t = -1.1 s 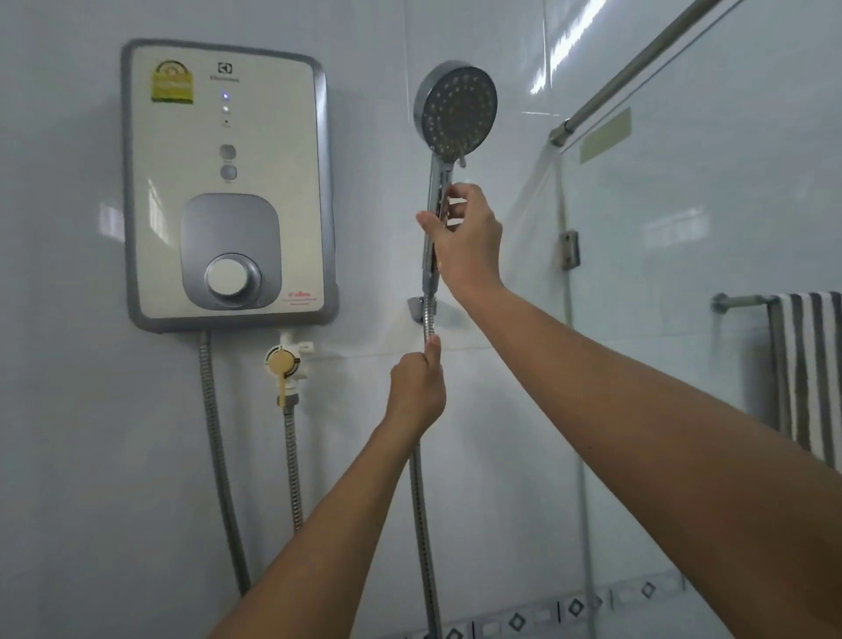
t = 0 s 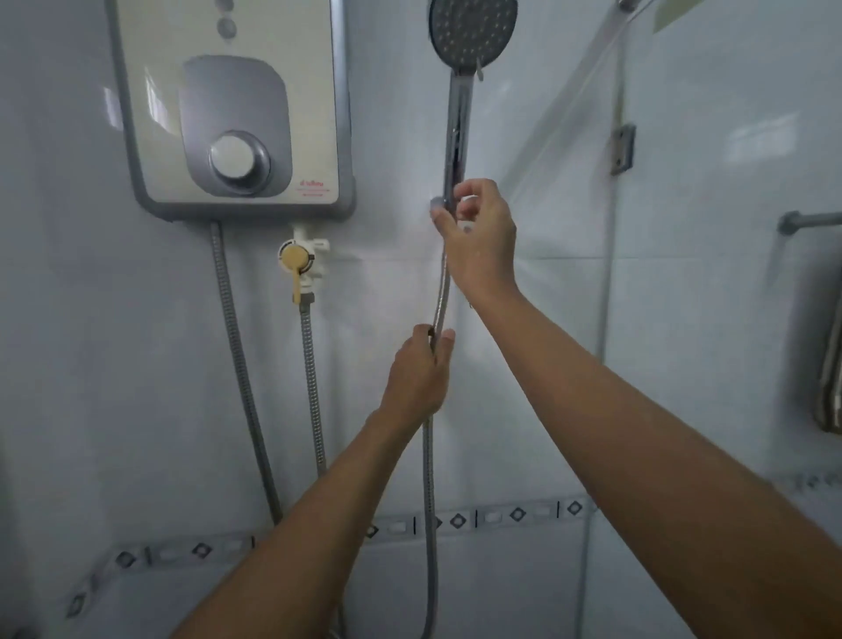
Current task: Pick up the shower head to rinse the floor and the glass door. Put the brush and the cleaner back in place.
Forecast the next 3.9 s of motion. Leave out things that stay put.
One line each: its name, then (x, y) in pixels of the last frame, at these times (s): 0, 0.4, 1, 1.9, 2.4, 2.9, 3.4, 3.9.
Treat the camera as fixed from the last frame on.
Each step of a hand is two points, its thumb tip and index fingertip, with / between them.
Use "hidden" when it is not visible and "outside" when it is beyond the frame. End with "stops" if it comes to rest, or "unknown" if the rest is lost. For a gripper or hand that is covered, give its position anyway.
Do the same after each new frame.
left hand: (449, 328)/(441, 341) outside outside outside unknown
right hand: (436, 208)/(454, 198) (395, 616)/(397, 620) outside outside outside unknown

